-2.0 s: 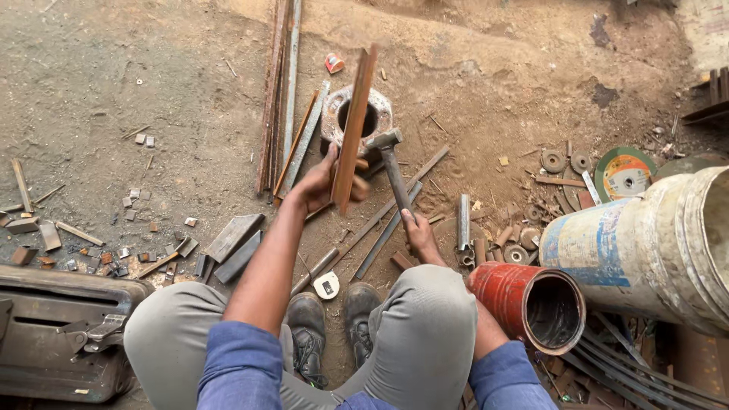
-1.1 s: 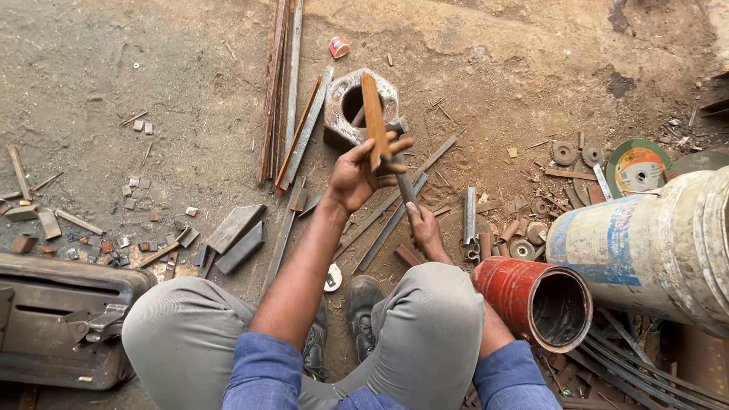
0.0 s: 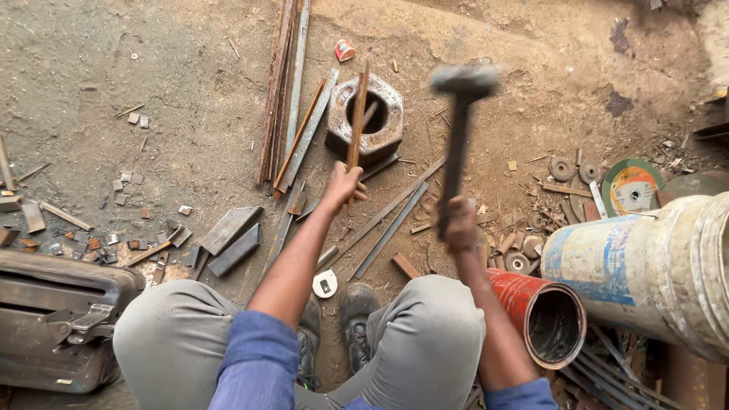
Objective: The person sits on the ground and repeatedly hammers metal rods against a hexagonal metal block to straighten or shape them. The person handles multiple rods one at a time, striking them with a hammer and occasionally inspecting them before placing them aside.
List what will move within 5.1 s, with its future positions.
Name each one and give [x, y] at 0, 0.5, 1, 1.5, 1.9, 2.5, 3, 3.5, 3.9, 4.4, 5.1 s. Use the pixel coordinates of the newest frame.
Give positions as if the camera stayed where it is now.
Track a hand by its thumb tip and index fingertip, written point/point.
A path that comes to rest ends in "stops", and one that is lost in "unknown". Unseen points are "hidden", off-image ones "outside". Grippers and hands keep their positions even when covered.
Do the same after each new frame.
steel hammer: [458, 142] [437, 95] [402, 160] [405, 176] [403, 176] [485, 116] [411, 137] [489, 66] [408, 142] [408, 161] [407, 209]
rusty angle iron piece: [358, 128] [374, 111] [350, 120] [380, 121] [384, 105] [363, 128] [383, 115] [367, 124] [349, 135] [307, 133] [309, 139]
left hand: [358, 166]/[352, 170] [348, 162]/[343, 149] [338, 175]/[328, 155] [369, 131]/[401, 129] [375, 114]/[412, 112] [360, 173]/[342, 161] [346, 157]/[338, 121] [352, 158]/[356, 174] [340, 170]/[344, 188] [280, 145]/[266, 139] [329, 214]/[330, 206]
right hand: [455, 194]/[440, 199] [434, 139]/[430, 143] [412, 198]/[412, 208] [410, 199]/[408, 208] [407, 200]/[406, 210] [473, 174]/[456, 180] [430, 170]/[433, 175] [460, 143]/[450, 138] [414, 184]/[426, 185] [414, 201]/[424, 204] [413, 249]/[425, 250]

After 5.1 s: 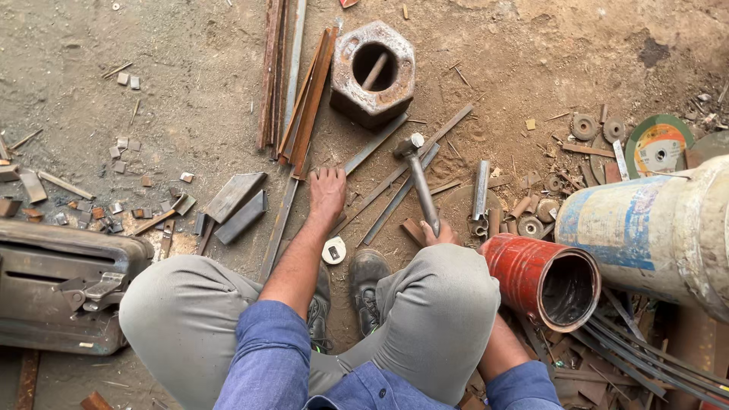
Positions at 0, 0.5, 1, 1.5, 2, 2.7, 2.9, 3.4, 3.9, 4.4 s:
steel hammer: [419, 182] [422, 184] [422, 182] [419, 177] [421, 178] [421, 179] [424, 180] [585, 86] [456, 131] [457, 208]
gray angle iron piece: [367, 150] [398, 156] [434, 106] [405, 89] [424, 60] [422, 62] [406, 72] [392, 87] [387, 97] [412, 159]
left hand: [336, 185]/[338, 176] [357, 198]/[350, 178] [390, 153]/[390, 159] [383, 117]/[393, 110] [397, 77]/[417, 63] [404, 75]/[416, 86] [390, 122]/[383, 121] [360, 126]/[344, 117] [362, 138]/[347, 137] [386, 201]/[376, 194]
right hand: [424, 224]/[435, 226] [422, 224]/[434, 227] [423, 222]/[433, 226] [421, 220]/[430, 224] [423, 219]/[431, 223] [424, 221]/[432, 225] [425, 221]/[428, 232] [498, 169]/[491, 141] [444, 185]/[442, 187] [445, 253]/[446, 258]

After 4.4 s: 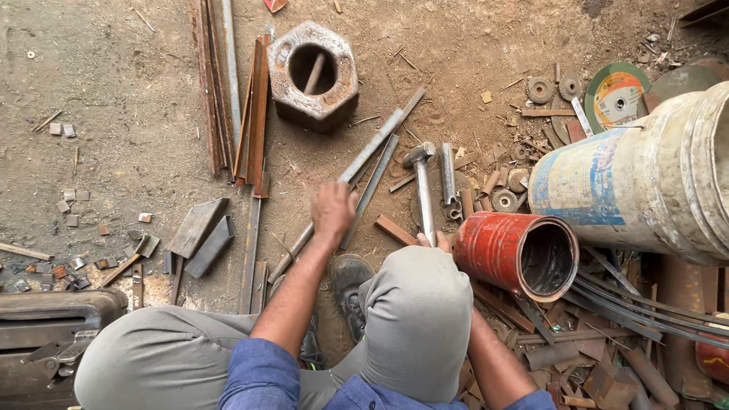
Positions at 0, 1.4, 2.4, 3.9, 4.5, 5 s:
steel hammer: [424, 191] [421, 186] [426, 168] [425, 210] [425, 186] [419, 154]
gray angle iron piece: [369, 150] [354, 160] stops
gray angle iron piece: [369, 191] [335, 88] [329, 72] [353, 139] [353, 145] [353, 145]
left hand: [355, 197]/[344, 192] [326, 110]/[335, 96] [308, 134]/[294, 100] [320, 170]/[310, 155] [341, 146]/[313, 107] [340, 134]/[320, 93]
right hand: [420, 238]/[423, 243] [417, 238]/[423, 245] [427, 228]/[426, 227] [427, 261]/[437, 239] [444, 211]/[447, 198] [434, 179]/[434, 169]

